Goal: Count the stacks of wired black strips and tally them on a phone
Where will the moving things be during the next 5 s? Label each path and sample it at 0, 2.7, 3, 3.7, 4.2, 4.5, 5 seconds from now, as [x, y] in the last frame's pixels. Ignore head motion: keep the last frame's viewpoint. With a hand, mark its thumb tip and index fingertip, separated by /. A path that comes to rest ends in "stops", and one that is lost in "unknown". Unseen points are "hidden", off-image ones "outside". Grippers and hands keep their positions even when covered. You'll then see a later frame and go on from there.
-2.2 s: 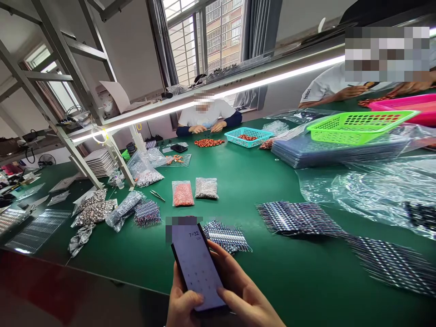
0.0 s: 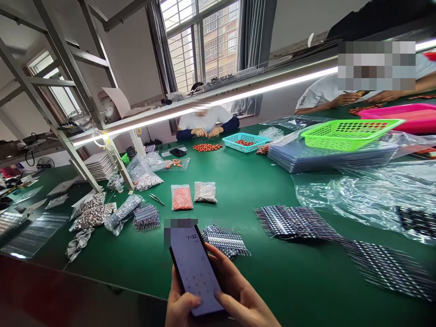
black smartphone: [195, 271] hidden [154, 277] [197, 275] stops
right hand: [214, 288]/[206, 246] [146, 221]/[156, 204] [206, 231]/[218, 216] [212, 275]/[205, 247] [208, 283]/[206, 247] [214, 276]/[206, 248] [212, 283]/[207, 248]

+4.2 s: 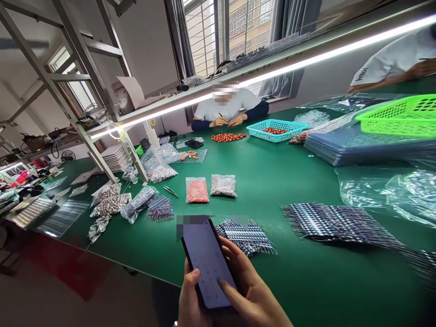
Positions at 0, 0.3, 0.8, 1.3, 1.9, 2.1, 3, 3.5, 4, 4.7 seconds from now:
left hand: [196, 268]/[200, 250] [197, 268]/[200, 251] [201, 275]/[201, 251] [202, 279]/[203, 252] [202, 278]/[199, 249] [202, 279]/[201, 250] [202, 277]/[198, 247] [206, 285]/[205, 254] [211, 294]/[206, 253] [208, 289]/[206, 254]
right hand: [221, 273]/[221, 239] [229, 268]/[220, 240] [226, 274]/[222, 240] [217, 281]/[220, 239] [226, 287]/[221, 240] [225, 286]/[220, 239] [227, 288]/[218, 238] [228, 278]/[220, 238] [222, 278]/[222, 239] [225, 270]/[224, 240]

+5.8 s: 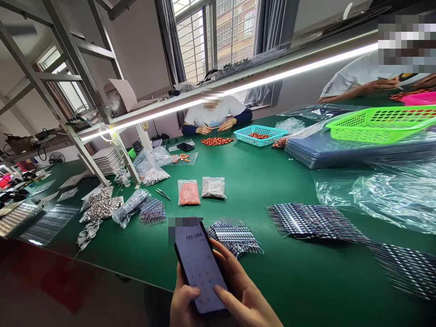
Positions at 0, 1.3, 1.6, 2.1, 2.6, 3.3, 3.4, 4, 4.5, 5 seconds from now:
left hand: [197, 288]/[193, 255] [211, 296]/[201, 259] [211, 297]/[200, 260] [211, 296]/[199, 262] [213, 298]/[201, 260] [212, 298]/[198, 259] [212, 298]/[197, 259] [212, 299]/[196, 260] [210, 301]/[201, 260] [212, 297]/[195, 257]
right hand: [217, 279]/[213, 241] [206, 264]/[213, 232] [206, 264]/[213, 233] [206, 264]/[214, 233] [206, 264]/[215, 234] [206, 266]/[215, 233] [206, 268]/[214, 234] [206, 263]/[214, 234] [208, 262]/[213, 235] [205, 259]/[211, 233]

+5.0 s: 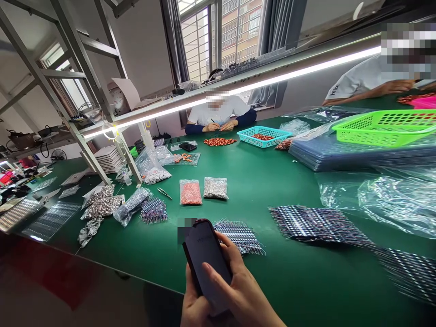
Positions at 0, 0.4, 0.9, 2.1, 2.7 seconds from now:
left hand: [214, 297]/[197, 256] [215, 297]/[194, 259] [216, 302]/[199, 256] [203, 293]/[202, 252] [203, 295]/[203, 253]
right hand: [208, 259]/[213, 232] [207, 257]/[214, 232] [205, 253]/[212, 233] [224, 247]/[210, 232] [221, 247]/[210, 232]

